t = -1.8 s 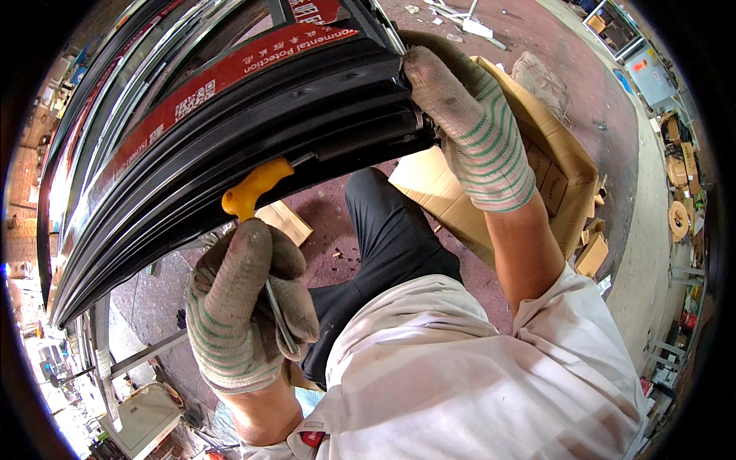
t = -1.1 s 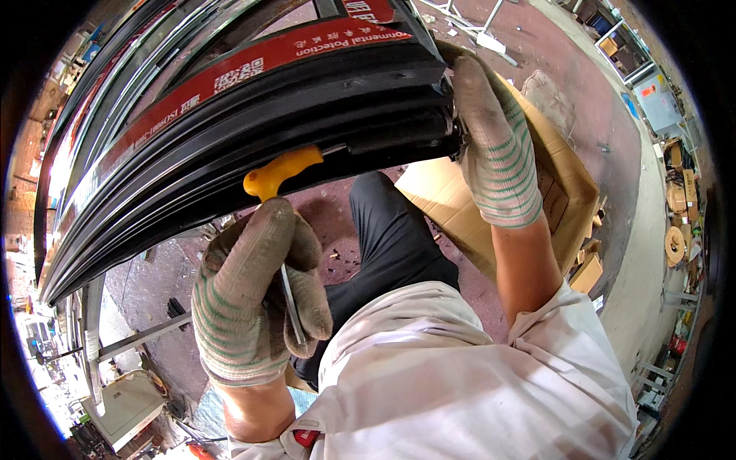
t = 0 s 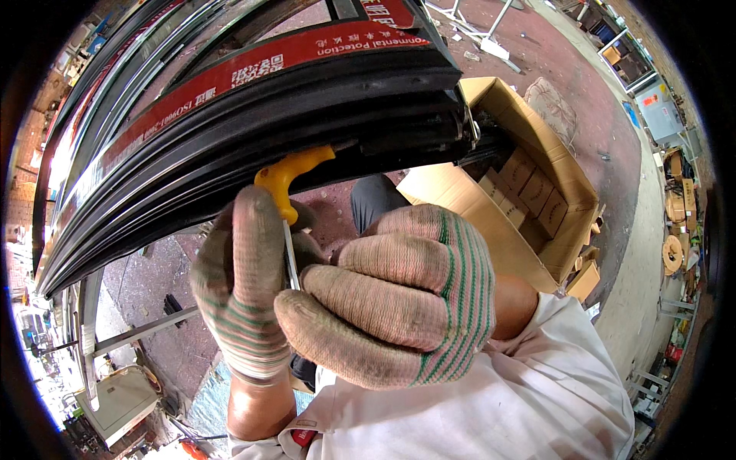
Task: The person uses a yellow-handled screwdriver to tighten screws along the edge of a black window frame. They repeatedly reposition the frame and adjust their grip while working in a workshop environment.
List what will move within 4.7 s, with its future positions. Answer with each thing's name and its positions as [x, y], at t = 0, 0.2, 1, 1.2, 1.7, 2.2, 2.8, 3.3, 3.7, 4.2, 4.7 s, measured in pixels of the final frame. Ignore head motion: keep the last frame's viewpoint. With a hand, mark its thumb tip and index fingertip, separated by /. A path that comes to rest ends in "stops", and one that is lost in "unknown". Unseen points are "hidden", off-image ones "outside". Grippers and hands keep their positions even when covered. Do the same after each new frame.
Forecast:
yellow T-handle hex screwdriver: [283, 182] [271, 186] [284, 178] [280, 177] [281, 176] [281, 175] [290, 172] [294, 170] [287, 174] [286, 189] [292, 174]
left hand: [249, 206]/[276, 207] [274, 232]/[236, 206] [283, 216]/[269, 173] [268, 207]/[262, 173] [267, 203]/[265, 170] [266, 199]/[270, 170] [275, 195]/[273, 168] [269, 194]/[272, 167] [265, 197]/[266, 169] [276, 225]/[267, 193] [274, 203]/[272, 172]
right hand: [323, 308]/[291, 315] [311, 312]/[281, 320] [317, 316]/[303, 286] [353, 279]/[349, 247] [391, 219]/[385, 207] [399, 217]/[399, 205] [432, 230]/[432, 220] [623, 188]/[631, 159] [656, 124]/[656, 107] [634, 150]/[635, 138] [646, 154]/[647, 142]

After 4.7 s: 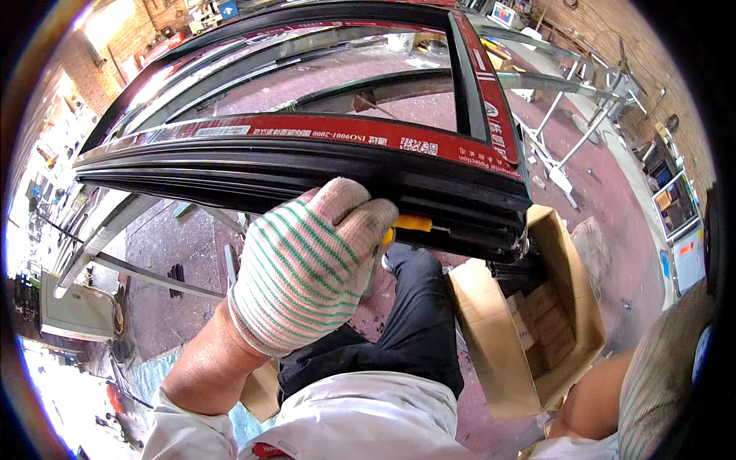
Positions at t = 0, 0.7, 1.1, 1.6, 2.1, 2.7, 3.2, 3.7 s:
left hand: [372, 240]/[388, 218] [373, 237]/[387, 215] [375, 237]/[391, 213] [380, 231]/[389, 208] [393, 233]/[391, 210] [393, 209]/[393, 189] [389, 201]/[389, 187] [387, 198]/[387, 191]
right hand: [655, 297]/[659, 287] [659, 293]/[664, 284] [625, 283]/[636, 259] [360, 330]/[371, 291] [393, 312]/[399, 295] [469, 256]/[453, 250] [469, 250]/[449, 251] [469, 250]/[448, 254]

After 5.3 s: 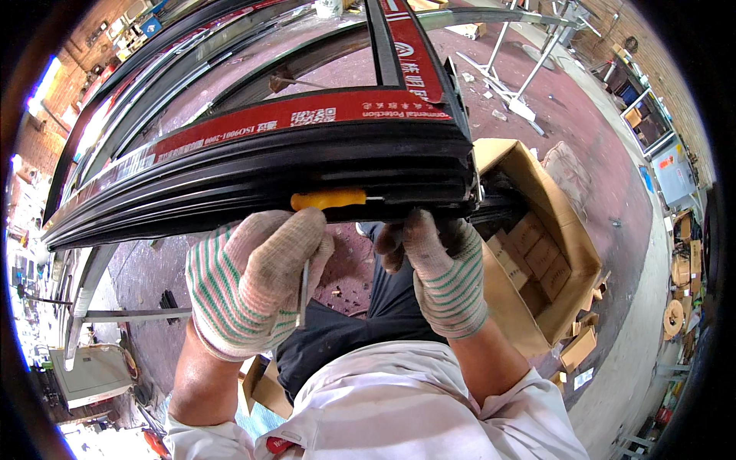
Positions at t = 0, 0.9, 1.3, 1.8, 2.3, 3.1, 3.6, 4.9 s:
left hand: [311, 243]/[319, 216] [321, 253]/[330, 248] [324, 256]/[323, 242] [306, 246]/[311, 233] [304, 240]/[308, 214] [305, 221]/[304, 197] [308, 217]/[308, 198] [300, 203]/[301, 185]

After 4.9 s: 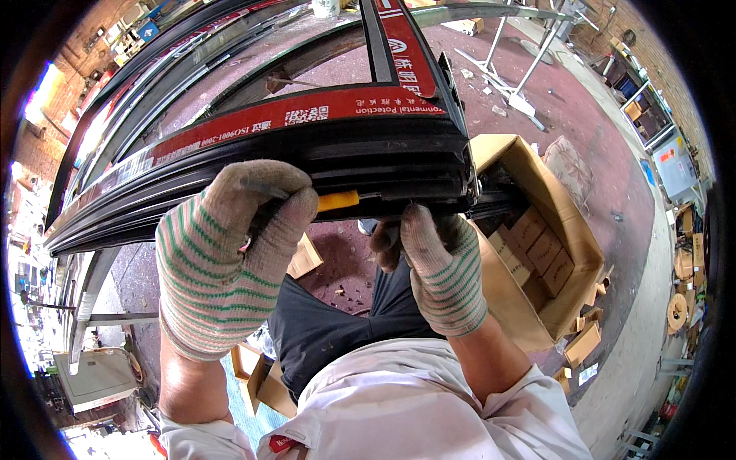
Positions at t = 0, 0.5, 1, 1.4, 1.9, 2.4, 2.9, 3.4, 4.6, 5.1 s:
yellow T-handle hex screwdriver: [324, 202] [325, 201] [324, 199] [322, 197] [326, 196] [316, 198] [314, 204] [310, 204] [310, 204] [318, 199]
left hand: [296, 202]/[297, 184] [291, 200]/[296, 183] [295, 189]/[299, 176] [295, 194]/[298, 178] [304, 214]/[310, 193] [307, 234]/[316, 208] [311, 262]/[326, 239] [314, 248]/[330, 243] [305, 248]/[310, 243] [294, 226]/[299, 205]

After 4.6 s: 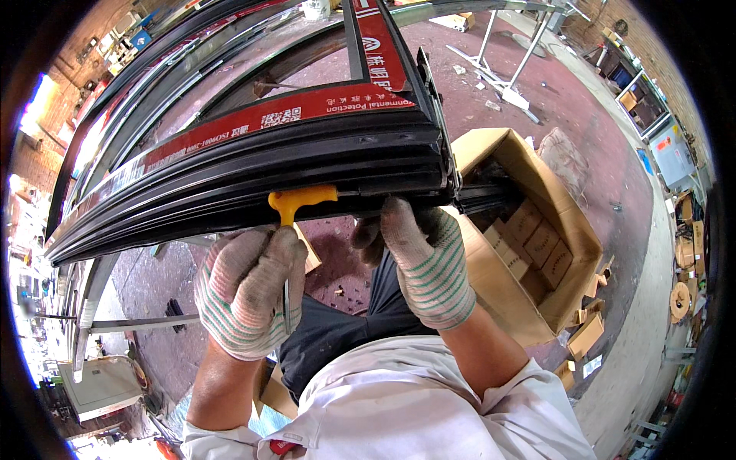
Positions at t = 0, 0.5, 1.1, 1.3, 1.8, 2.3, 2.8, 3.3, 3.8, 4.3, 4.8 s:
left hand: [291, 247]/[291, 242] [277, 226]/[278, 204] [295, 243]/[295, 225] [299, 254]/[309, 247] [302, 246]/[314, 244] [290, 247]/[293, 241] [283, 227]/[279, 210] [303, 253]/[306, 247] [295, 248]/[303, 245] [279, 236]/[280, 223] [284, 223]/[283, 204]

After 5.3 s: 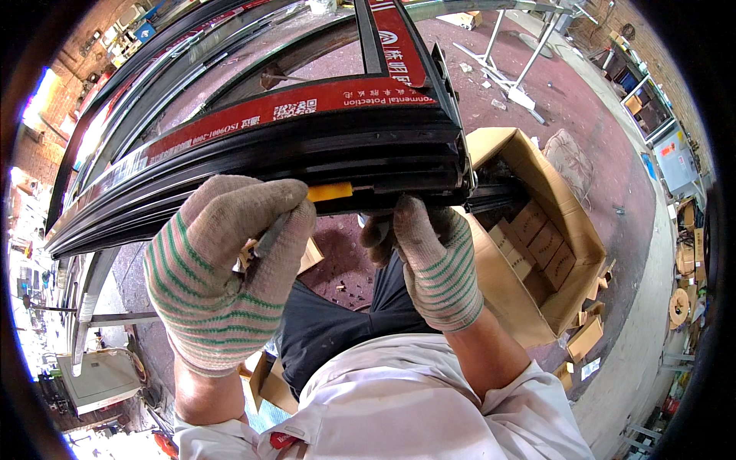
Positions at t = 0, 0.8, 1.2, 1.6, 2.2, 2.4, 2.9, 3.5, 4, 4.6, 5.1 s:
left hand: [290, 215]/[295, 196] [287, 185]/[289, 166] [287, 179]/[289, 164] [290, 174]/[289, 162] [305, 227]/[306, 211] [308, 236]/[313, 219] [302, 233]/[309, 214] [310, 245]/[327, 239] [300, 243]/[298, 235] [281, 213]/[277, 191] [286, 192]/[277, 173]
right hand: [403, 196]/[378, 209] [406, 196]/[376, 207] [405, 197]/[374, 209] [403, 199]/[374, 208] [409, 197]/[374, 212] [409, 197]/[374, 211] [404, 196]/[375, 213] [399, 196]/[373, 212] [403, 198]/[370, 208] [389, 208]/[372, 216] [425, 222]/[413, 219]

